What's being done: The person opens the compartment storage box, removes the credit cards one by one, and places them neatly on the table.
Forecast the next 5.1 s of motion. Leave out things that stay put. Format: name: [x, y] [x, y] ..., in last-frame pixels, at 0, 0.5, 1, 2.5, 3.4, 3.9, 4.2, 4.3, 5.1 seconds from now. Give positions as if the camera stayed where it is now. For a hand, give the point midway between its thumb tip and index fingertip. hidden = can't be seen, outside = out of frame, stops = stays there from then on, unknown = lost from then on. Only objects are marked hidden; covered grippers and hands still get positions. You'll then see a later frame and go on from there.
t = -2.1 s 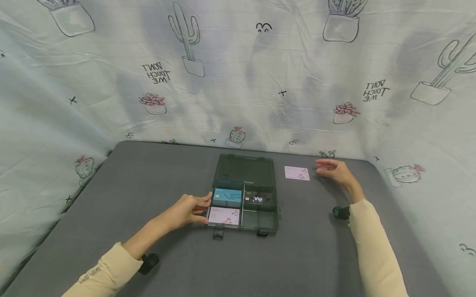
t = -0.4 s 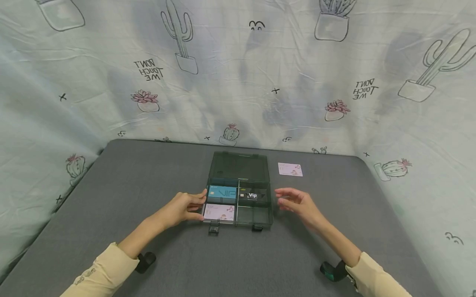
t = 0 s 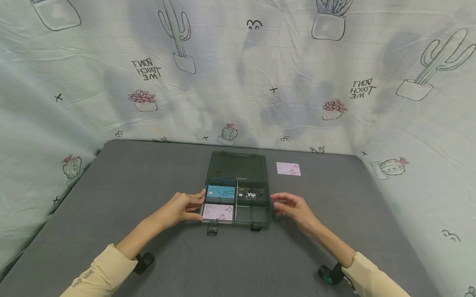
black VIP card: [251, 194] [251, 194] [251, 194] [251, 194] [251, 195] [256, 189] [260, 187] [261, 186] [258, 193]
right hand: [271, 203] [265, 196] [259, 193] [258, 195] [254, 192] [257, 181] [261, 182] [261, 184] [257, 194]

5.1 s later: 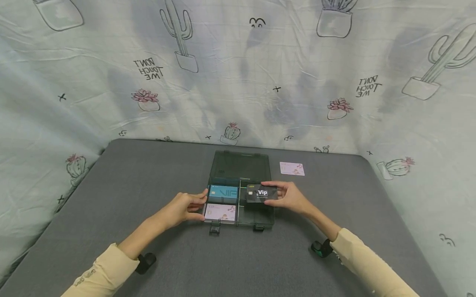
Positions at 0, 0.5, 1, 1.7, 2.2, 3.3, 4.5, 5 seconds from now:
black VIP card: [262, 193] [267, 193] [275, 194] [288, 197] [302, 198] [325, 193] [329, 188] [327, 183]
right hand: [261, 195] [267, 195] [276, 196] [289, 200] [303, 200] [326, 195] [330, 189] [328, 183]

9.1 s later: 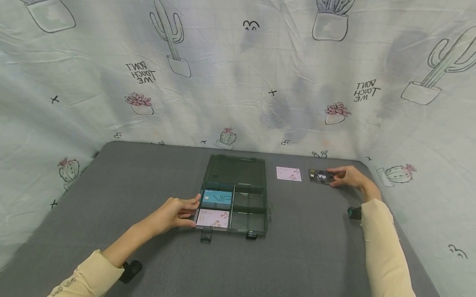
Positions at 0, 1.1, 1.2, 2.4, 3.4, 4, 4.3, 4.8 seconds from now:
right hand: [328, 179] [329, 180] [329, 180] [341, 176] [264, 217] [232, 216] [226, 216] [219, 215]

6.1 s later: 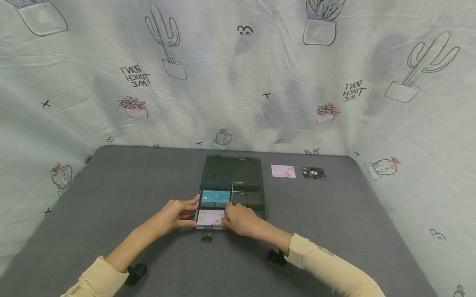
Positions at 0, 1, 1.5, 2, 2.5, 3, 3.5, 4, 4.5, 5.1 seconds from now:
pink floral card: [212, 218] [213, 217] [212, 216] [214, 214] [216, 215] [218, 214] [220, 214] [224, 210] [228, 214] [231, 215]
right hand: [223, 218] [222, 216] [220, 215] [217, 206] [219, 210] [219, 218] [222, 215] [227, 213] [232, 217] [235, 218]

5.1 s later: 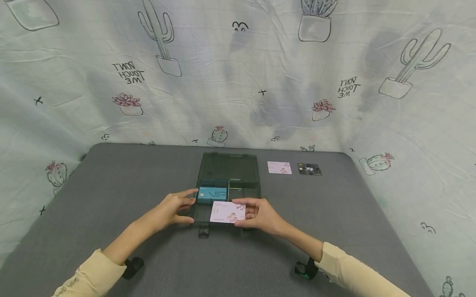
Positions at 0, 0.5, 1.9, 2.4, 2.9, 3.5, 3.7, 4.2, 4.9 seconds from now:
pink floral card: [228, 212] [230, 214] [234, 212] [243, 201] [246, 204] [250, 211] [250, 211] [252, 211] [267, 202]
right hand: [231, 215] [233, 217] [237, 215] [246, 206] [250, 209] [254, 215] [254, 215] [256, 215] [272, 207]

